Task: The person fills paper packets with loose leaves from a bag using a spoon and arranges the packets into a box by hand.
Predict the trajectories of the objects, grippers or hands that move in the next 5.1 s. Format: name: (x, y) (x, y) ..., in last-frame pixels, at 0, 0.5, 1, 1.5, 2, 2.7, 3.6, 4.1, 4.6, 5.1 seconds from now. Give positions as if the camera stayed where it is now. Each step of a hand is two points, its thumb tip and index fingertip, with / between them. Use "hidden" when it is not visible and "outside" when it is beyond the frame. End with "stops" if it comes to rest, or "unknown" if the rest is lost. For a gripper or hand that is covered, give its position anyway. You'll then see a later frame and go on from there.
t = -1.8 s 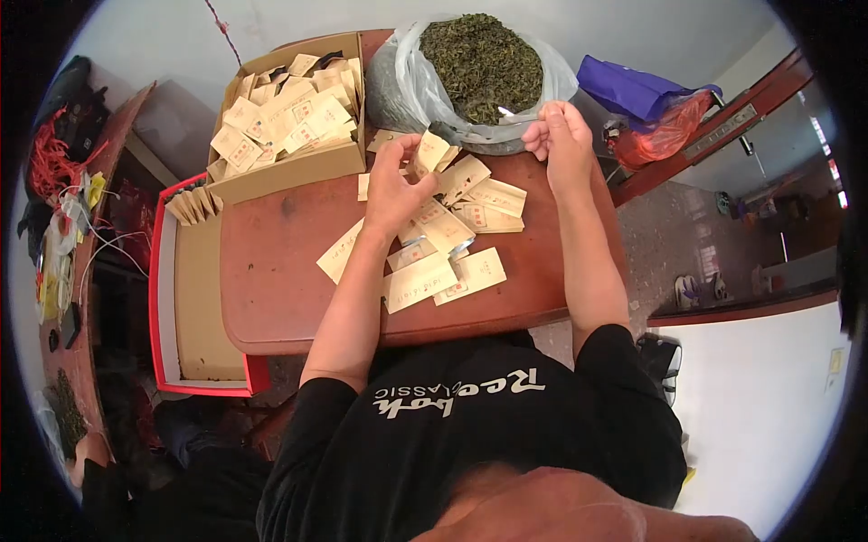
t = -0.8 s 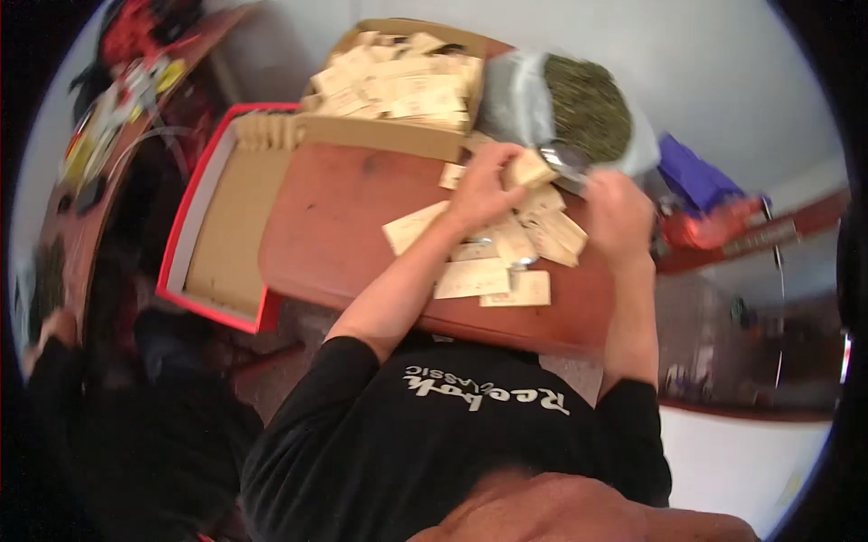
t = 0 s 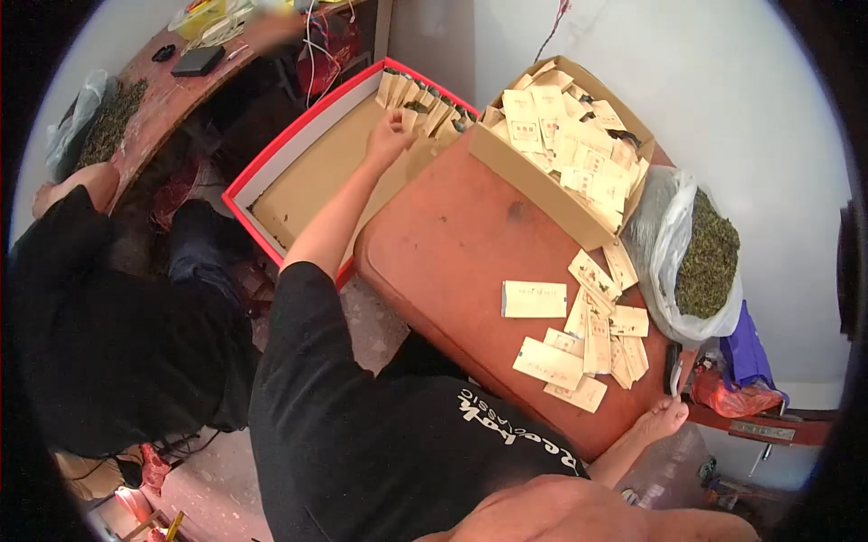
metal spoon: (677, 378) (671, 381) (672, 383) (664, 394) (638, 354) (668, 353) (673, 334) (671, 323) (678, 333) (701, 338)
tan paper packet: (411, 117) (433, 126) (447, 126) stops
tan paper packet: (534, 299) (534, 299) (534, 299) (544, 291) (582, 318) (611, 310) (652, 320) (648, 308) (636, 298) (639, 298)
left hand: (412, 135)/(407, 115) (437, 139)/(428, 119) (457, 179)/(457, 151) (519, 302)/(547, 269) (566, 324)/(606, 307) (602, 328)/(633, 297) (633, 328)/(661, 305) (628, 316)/(647, 289) stops
right hand: (681, 397)/(674, 409) (676, 395)/(671, 406) (675, 398)/(675, 407) (674, 403)/(678, 402) (650, 365)/(645, 353) (671, 371)/(671, 359) (689, 350)/(683, 340) (691, 338)/(688, 328) (696, 347)/(686, 337) (722, 352)/(711, 343)

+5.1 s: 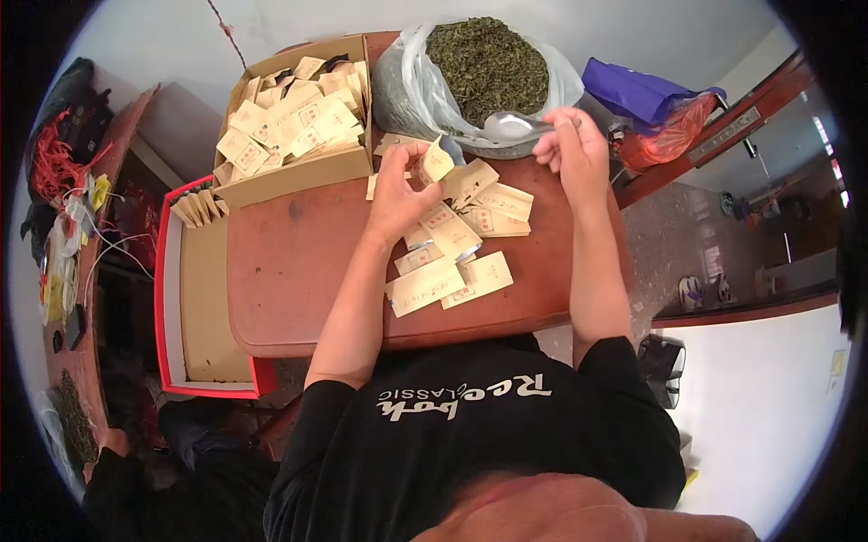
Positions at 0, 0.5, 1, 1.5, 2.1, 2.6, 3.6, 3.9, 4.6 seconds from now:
metal spoon: (523, 127) (523, 126) (523, 124) (496, 139) (466, 151) (517, 116) (514, 122) (495, 134) (462, 147)
right hand: (559, 115)/(542, 120) (524, 107)/(516, 112) (553, 113)/(540, 117) (527, 125)/(515, 134) (478, 175)/(477, 165) (544, 102)/(534, 108) (544, 108)/(532, 114) (528, 114)/(516, 125) (480, 153)/(480, 147)

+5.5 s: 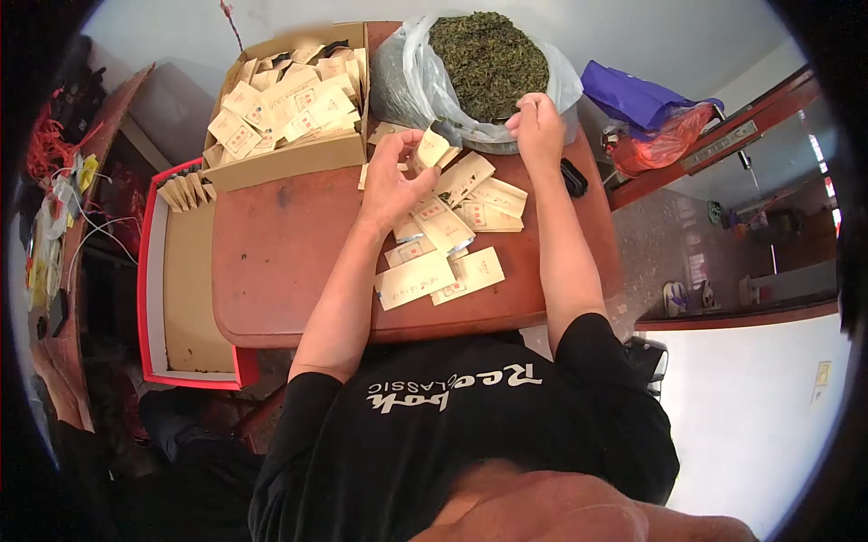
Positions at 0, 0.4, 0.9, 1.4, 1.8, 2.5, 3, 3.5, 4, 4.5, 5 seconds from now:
metal spoon: (514, 118) (529, 113) (480, 139) (455, 138) (533, 141) (562, 172) (554, 170) (546, 171) (543, 172) (547, 178) (544, 180)
tan paper packet: (431, 149) (430, 148) (434, 147) (435, 147) (373, 153) (190, 203) (202, 192) (190, 195) stops
left hand: (436, 170)/(424, 138) (435, 171)/(424, 137) (433, 170)/(423, 137) (434, 171)/(423, 136) (378, 181)/(360, 141) (201, 209)/(189, 204) (212, 199)/(199, 192) (186, 333)/(194, 325) outside outside outside
right hand: (526, 99)/(518, 105) (558, 105)/(548, 108) (508, 115)/(499, 125) (473, 152)/(473, 148) (576, 152)/(564, 148) (593, 182)/(583, 178) (583, 178)/(572, 176) (578, 177)/(571, 173) (577, 177)/(565, 176) stops

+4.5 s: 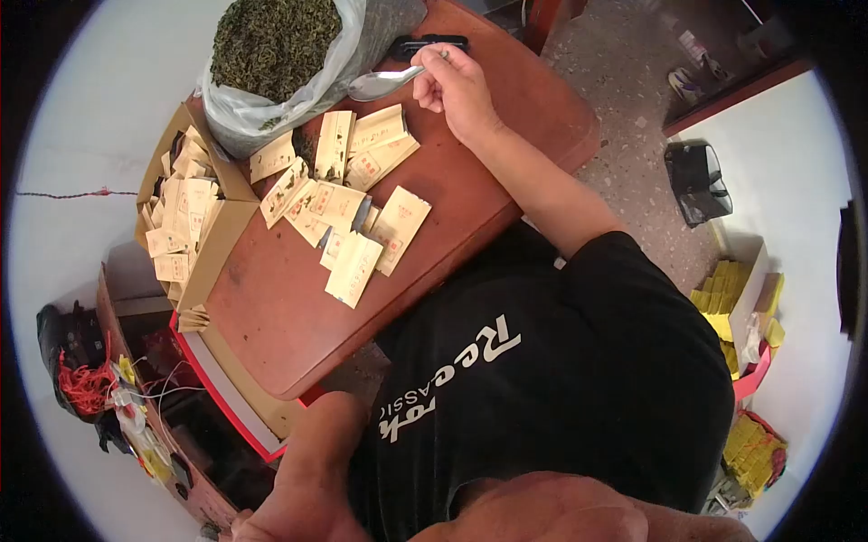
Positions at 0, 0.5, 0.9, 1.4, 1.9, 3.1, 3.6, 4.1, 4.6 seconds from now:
metal spoon: (389, 81) (386, 86) (386, 89) (381, 86) (303, 149) (299, 59) (298, 70) (283, 99) (268, 87)
tan paper packet: (335, 205) (335, 205) (339, 205) (305, 176) (307, 152) (290, 144) stops
left hand: outside outside (314, 237)/(322, 190) (314, 199)/(287, 162) (316, 174)/(276, 149) (295, 167)/(266, 151) stops
right hand: (428, 53)/(415, 64) (423, 56)/(411, 68) (419, 60)/(408, 71) (413, 60)/(403, 70) (328, 148)/(326, 145) (297, 31)/(308, 40) (310, 38)/(311, 52) (291, 51)/(296, 69) (272, 65)/(284, 68)

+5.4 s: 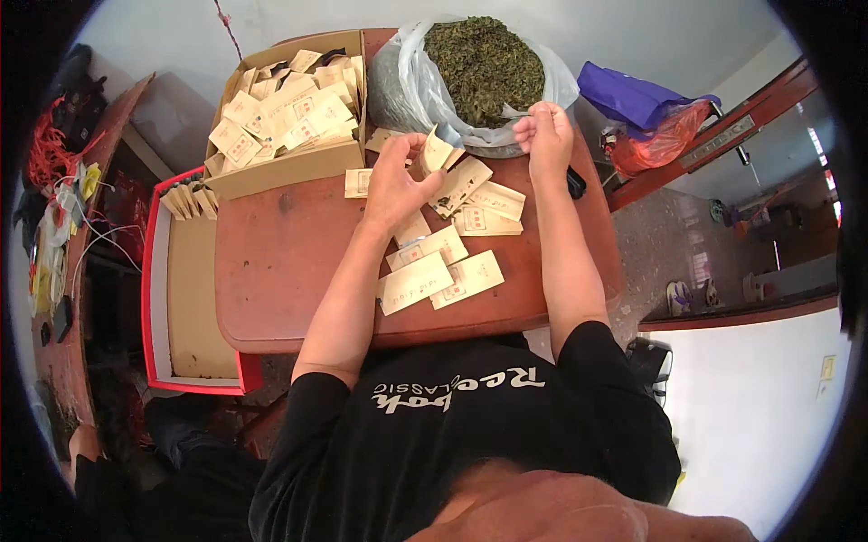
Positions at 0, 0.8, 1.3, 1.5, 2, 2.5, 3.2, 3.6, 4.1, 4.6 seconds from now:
metal spoon: (514, 112) (458, 141) (513, 121) (513, 120) (512, 115) (485, 142) (520, 116) (490, 124) (515, 121) (473, 147)
right hand: (541, 104)/(529, 109) (472, 138)/(476, 136) (525, 98)/(520, 112) (507, 99)/(499, 111) (544, 103)/(532, 109) (509, 116)/(502, 125) (541, 100)/(537, 107) (516, 105)/(507, 113) (547, 107)/(535, 116) (484, 122)/(483, 133)

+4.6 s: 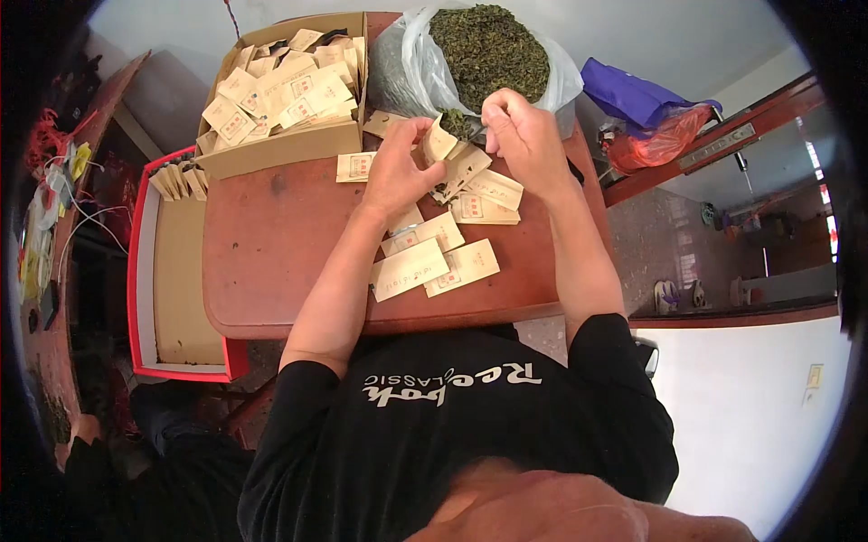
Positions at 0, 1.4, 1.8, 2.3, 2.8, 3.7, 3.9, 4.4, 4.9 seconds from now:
metal spoon: (477, 133) (462, 126) (460, 127) (566, 148) (560, 161) (552, 162) (557, 162) (557, 164) (539, 179)
tan paper packet: (438, 141) (436, 141) (435, 142) (238, 188) (166, 212) (174, 185) stops
tan paper packet: (410, 270) (410, 270) (410, 270) (410, 270) (410, 270) (410, 270) (410, 270) (414, 263) (409, 188)
left hand: (440, 165)/(429, 124) (445, 166)/(431, 125) (443, 165)/(432, 126) (275, 197)/(239, 161) (183, 211)/(173, 208) (177, 202)/(168, 195) (194, 209)/(185, 194) (408, 295)/(404, 249) (412, 222)/(411, 171)
right hand: (491, 108)/(488, 119) (481, 134)/(483, 130) (481, 147)/(480, 141) (603, 161)/(590, 159) (592, 176)/(583, 171) (581, 171)/(573, 170) (589, 173)/(579, 171) (590, 178)/(578, 174) (576, 197)/(561, 193)

